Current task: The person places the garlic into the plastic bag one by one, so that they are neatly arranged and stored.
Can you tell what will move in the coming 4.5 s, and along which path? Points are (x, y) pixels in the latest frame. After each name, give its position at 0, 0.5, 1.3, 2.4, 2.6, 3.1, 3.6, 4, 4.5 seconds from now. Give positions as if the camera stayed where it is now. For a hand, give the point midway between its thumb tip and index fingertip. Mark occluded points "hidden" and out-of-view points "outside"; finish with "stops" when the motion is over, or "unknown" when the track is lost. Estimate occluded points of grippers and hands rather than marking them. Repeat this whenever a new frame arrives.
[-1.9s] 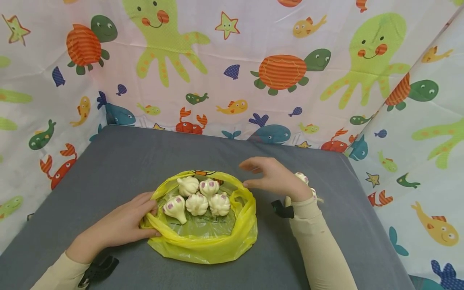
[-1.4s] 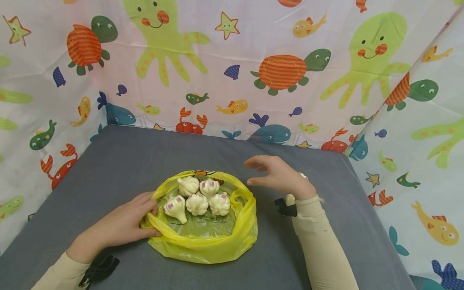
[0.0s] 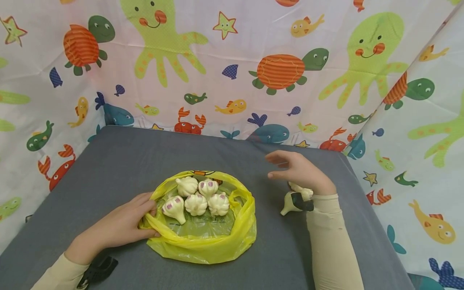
right hand: (268, 167) (276, 167) (293, 168) (297, 175) stops

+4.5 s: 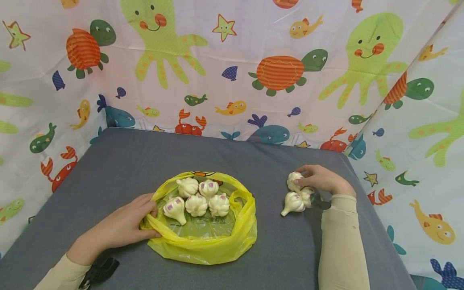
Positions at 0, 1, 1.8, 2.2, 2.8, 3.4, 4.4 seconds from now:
white garlic bulb with purple marks: (295, 181) (294, 181) (294, 177) (294, 174) (287, 173) (278, 171) (267, 175)
right hand: (295, 177) (293, 177) (294, 172) (293, 170) (287, 168) (278, 167) (266, 171)

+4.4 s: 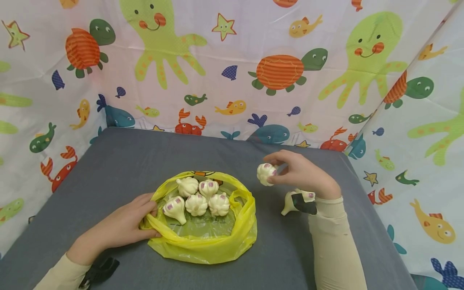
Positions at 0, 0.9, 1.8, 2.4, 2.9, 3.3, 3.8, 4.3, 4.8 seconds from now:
white garlic bulb with purple marks: (267, 174) (249, 181) (239, 184) (232, 187) (228, 191) (225, 194) (222, 196) (219, 198) (218, 202)
white garlic bulb with purple marks: (219, 205) (219, 205) (219, 205) (219, 205) (217, 207) (215, 211) (213, 214) (214, 218) (216, 222)
right hand: (266, 171) (249, 180) (239, 184) (232, 186) (227, 190) (224, 192) (221, 193) (218, 194) (215, 195)

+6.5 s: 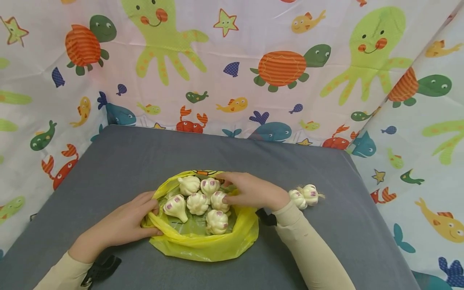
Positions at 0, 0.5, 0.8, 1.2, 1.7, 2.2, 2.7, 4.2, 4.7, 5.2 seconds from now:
white garlic bulb with long stem: (310, 194) (310, 194) (310, 194) (310, 194) (310, 194) (310, 194) (310, 194) (311, 193) (311, 186) (311, 183)
right hand: (221, 188) (226, 184) (234, 178) (261, 162) (286, 160) (309, 165) (312, 173) (308, 181) (310, 176) (310, 172)

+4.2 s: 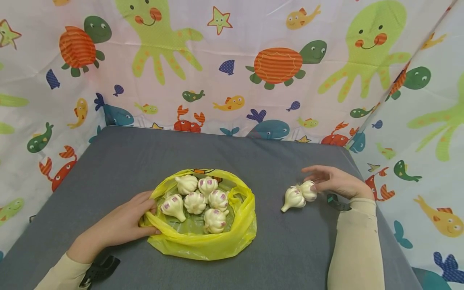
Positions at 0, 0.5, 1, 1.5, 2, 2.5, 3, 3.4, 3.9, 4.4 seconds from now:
white garlic bulb with long stem: (309, 191) (309, 184) (309, 180) (308, 176) (305, 174) (302, 172) (299, 171) (298, 172) stops
right hand: (307, 179) (309, 173) (309, 170) (308, 165) (304, 164) (302, 162) (299, 161) (298, 162) (297, 162) (295, 162)

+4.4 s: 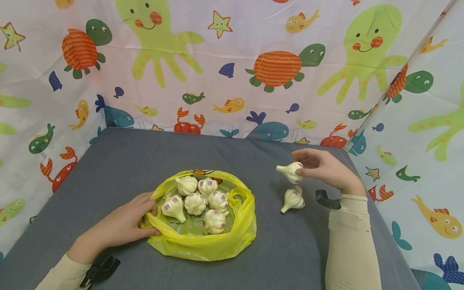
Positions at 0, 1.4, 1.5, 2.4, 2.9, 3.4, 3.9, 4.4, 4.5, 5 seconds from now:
right hand: (294, 163) (290, 163) (290, 164) (288, 164) (288, 164) (288, 164) (286, 165) stops

